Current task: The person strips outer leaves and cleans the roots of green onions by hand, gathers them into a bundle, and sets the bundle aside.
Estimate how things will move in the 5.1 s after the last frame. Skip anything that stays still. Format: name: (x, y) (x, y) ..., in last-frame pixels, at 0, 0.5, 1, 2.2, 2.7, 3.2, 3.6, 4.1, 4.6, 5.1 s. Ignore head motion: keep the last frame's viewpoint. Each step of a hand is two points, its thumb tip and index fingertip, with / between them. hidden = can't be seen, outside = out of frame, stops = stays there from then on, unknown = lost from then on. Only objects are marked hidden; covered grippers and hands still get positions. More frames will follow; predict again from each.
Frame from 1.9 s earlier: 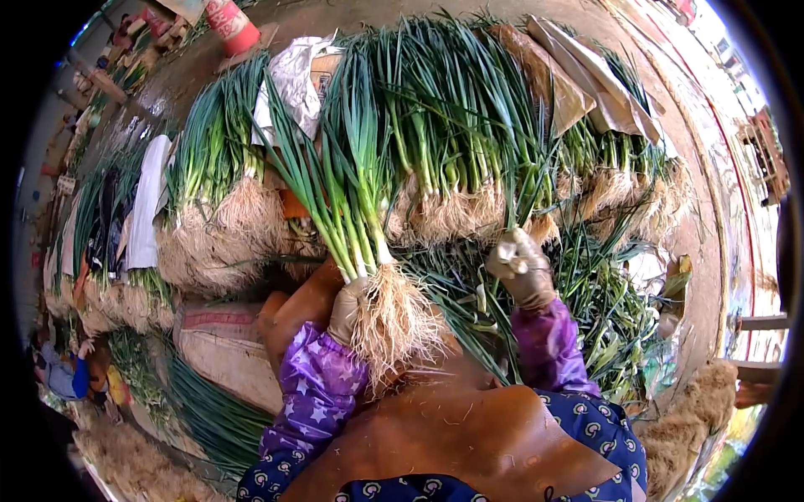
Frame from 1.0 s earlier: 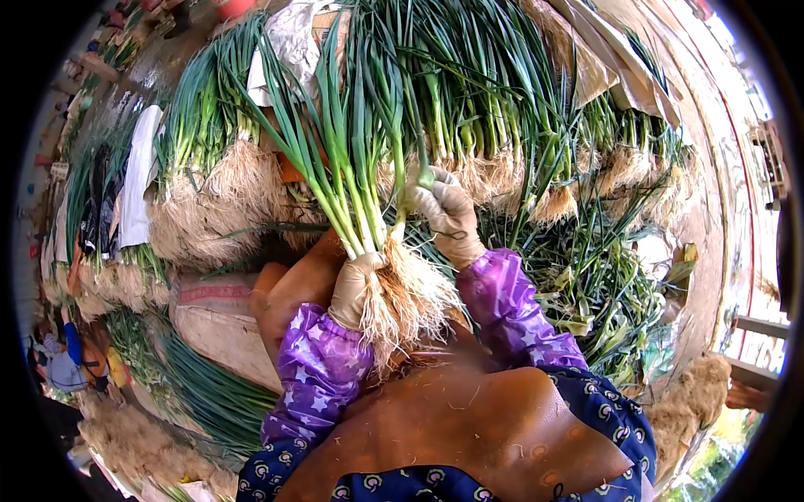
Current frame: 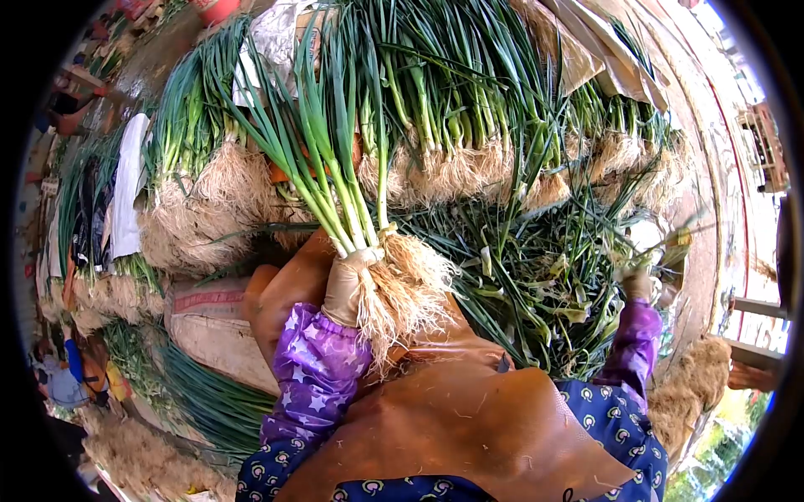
large bunch of green onions: (345, 207) (335, 215) (336, 210) (350, 214) (353, 216) (350, 214) (348, 219) (318, 206) (324, 207) (367, 219)
left hand: (374, 255)/(377, 228) (358, 270)/(364, 238) (332, 267)/(343, 239) (364, 264)/(384, 244) (372, 265)/(388, 241) (370, 259)/(386, 236) (376, 271)/(380, 239) (339, 258)/(352, 230) (331, 266)/(346, 224) (392, 277)/(396, 247)
right hand: (622, 253)/(630, 252) (354, 203)/(345, 197) (415, 136)/(424, 138) (461, 231)/(456, 234) (389, 206)/(388, 210) (477, 270)/(481, 287) (369, 194)/(367, 198) (373, 144)/(372, 148) (392, 167)/(387, 180) (400, 198)/(407, 194)

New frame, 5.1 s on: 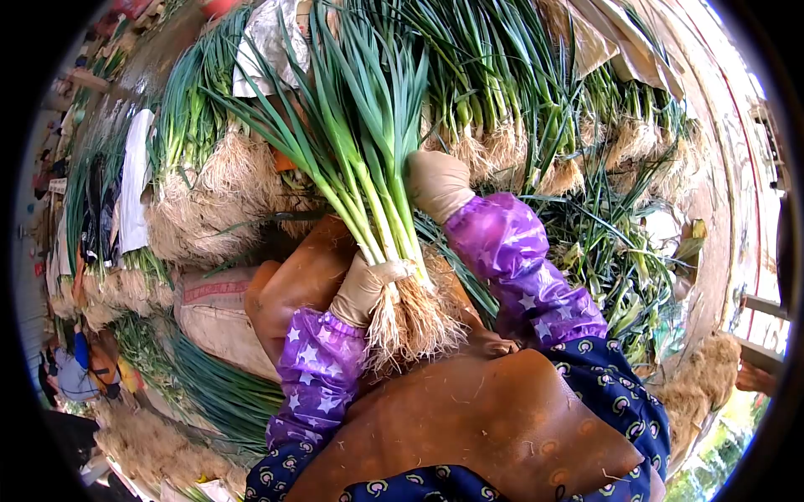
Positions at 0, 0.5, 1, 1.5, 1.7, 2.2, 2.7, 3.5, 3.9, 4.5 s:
large bunch of green onions: (374, 207) (347, 202) (352, 203) (318, 195) (305, 196) (350, 213) (346, 217) (341, 217) (339, 217) (334, 216)
left hand: (400, 268)/(405, 237) (352, 259)/(370, 230) (353, 274)/(385, 237) (296, 265)/(328, 218) (300, 250)/(339, 203) (318, 270)/(343, 226) (320, 273)/(341, 230) (298, 282)/(319, 233) stops
right hand: (409, 185)/(416, 181) (466, 207)/(461, 222) (369, 162)/(366, 168) (402, 116)/(411, 116) (421, 176)/(423, 171) (402, 180)/(403, 184) (455, 177)/(435, 183) (390, 182)/(380, 181) (421, 186)/(405, 198) (462, 255)/(462, 245)

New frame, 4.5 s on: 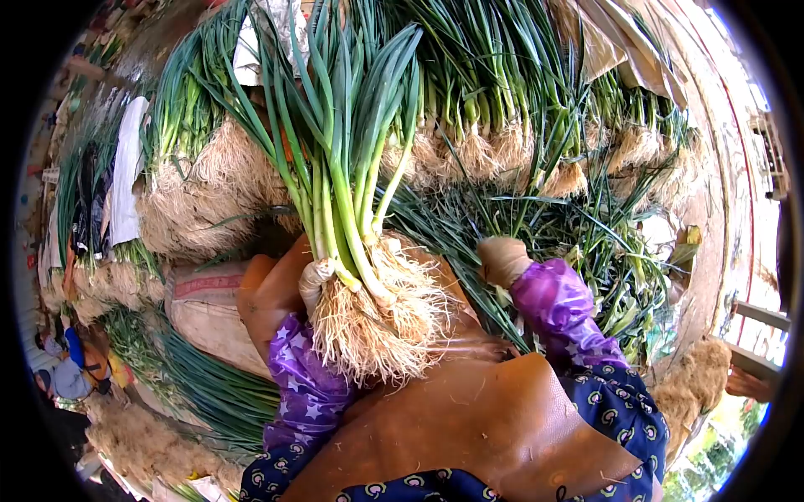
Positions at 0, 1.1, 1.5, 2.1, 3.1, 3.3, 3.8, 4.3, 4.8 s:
large bunch of green onions: (339, 213) (369, 213) (369, 211) (336, 205) hidden hidden hidden (344, 224) (343, 214)
left hand: (305, 282)/(328, 229) (323, 288)/(344, 235) (358, 274)/(393, 225) (316, 268)/(341, 224) unknown
right hand: (465, 255)/(465, 245) (429, 224)/(422, 235) (508, 237)/(504, 235) (362, 182)/(372, 183) (536, 197)/(523, 202) (531, 271)/(543, 259) (414, 200)/(404, 217) (453, 236)/(437, 206) (561, 268)/(555, 267)

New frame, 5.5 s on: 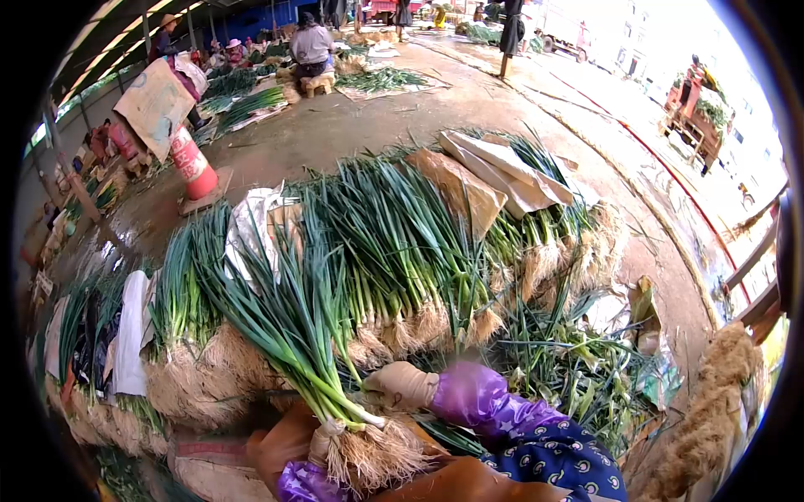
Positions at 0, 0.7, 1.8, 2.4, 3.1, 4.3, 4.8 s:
large bunch of green onions: (314, 374) (310, 376) (314, 379) (356, 417) (334, 406) (307, 414) (336, 403)
left hand: (332, 414)/(346, 405) (331, 404)/(349, 397) (305, 472)/(321, 450) (388, 456)/(393, 424) (370, 463)/(390, 443) (358, 451)/(373, 433) (373, 462)/(382, 454)
right hand: (370, 400)/(373, 393) (408, 424)/(404, 380) (412, 424)/(409, 434) (390, 407)/(374, 399) (377, 467)/(387, 464) (385, 418)/(379, 408) (361, 404)/(331, 422)

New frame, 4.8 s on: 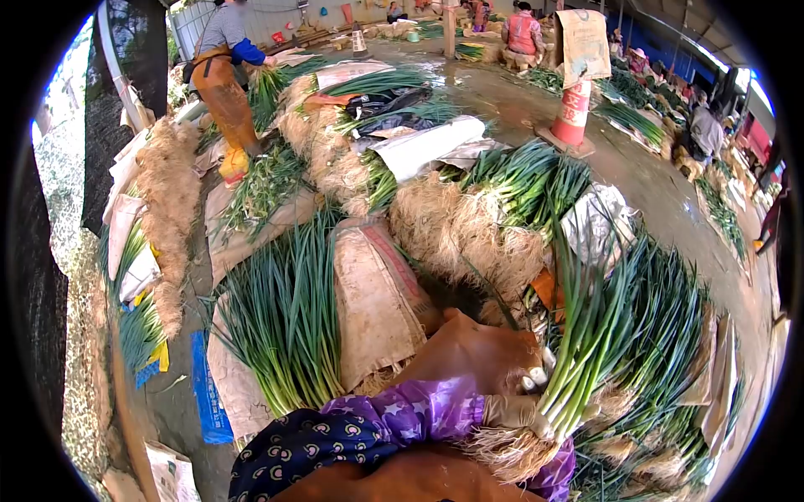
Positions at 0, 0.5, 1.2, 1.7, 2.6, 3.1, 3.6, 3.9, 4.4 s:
large bunch of green onions: (578, 370) (599, 362) (491, 335) (295, 323) hidden hidden hidden hidden hidden
small bunch of green onions: hidden hidden hidden hidden hidden hidden (597, 367) (603, 340) (587, 378)
left hand: (544, 423)/(550, 427) (491, 435)/(491, 439) (504, 361)/(533, 364) (264, 276)/(288, 258) (289, 354)/(271, 338) (292, 334)/(279, 317) (572, 381)/(571, 391) (579, 349)/(587, 359) (565, 403)/(566, 404)
right hand: (579, 389)/(542, 371) (535, 369)/(518, 359) (481, 379)/(474, 363) (410, 381)/(406, 391) (558, 388)/(546, 393) (600, 399)/(602, 397) (560, 404)/(557, 401) (550, 418)/(573, 409) outside

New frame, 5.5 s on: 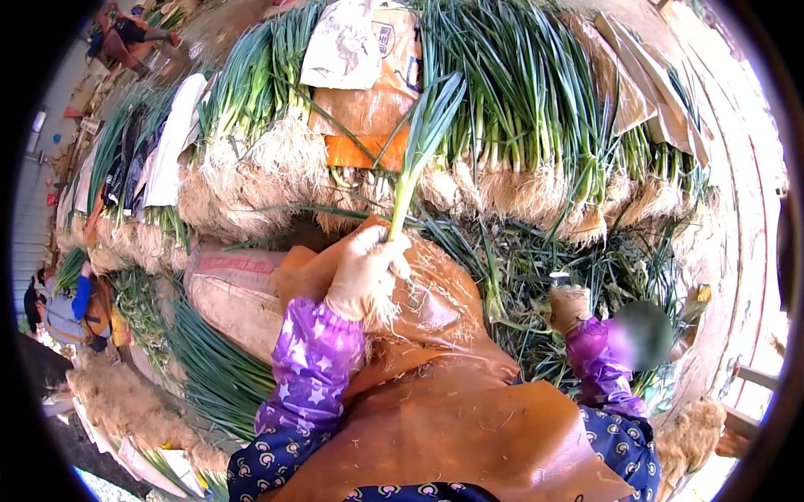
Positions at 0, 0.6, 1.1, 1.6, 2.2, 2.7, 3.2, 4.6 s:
small bunch of green onions: (406, 188) (360, 193) (428, 190) (389, 156) (453, 205) (436, 211) (440, 192) (437, 197)
thin green onions: hidden hidden hidden hidden (501, 208) (481, 203) (498, 199) hidden
left hand: (400, 244)/(404, 246) (350, 250)/(381, 257) (396, 224)/(432, 242) (404, 228)/(430, 236) (466, 263)/(482, 271) (462, 270)/(462, 265) (454, 251)/(462, 254) (441, 255)/(450, 248)
right hand: (533, 309)/(538, 290) (385, 212)/(373, 207) (520, 317)/(518, 327) (530, 165)/(545, 164) (481, 267)/(481, 269) (469, 226)/(466, 233) (493, 233)/(484, 232) (452, 216)/(446, 202)

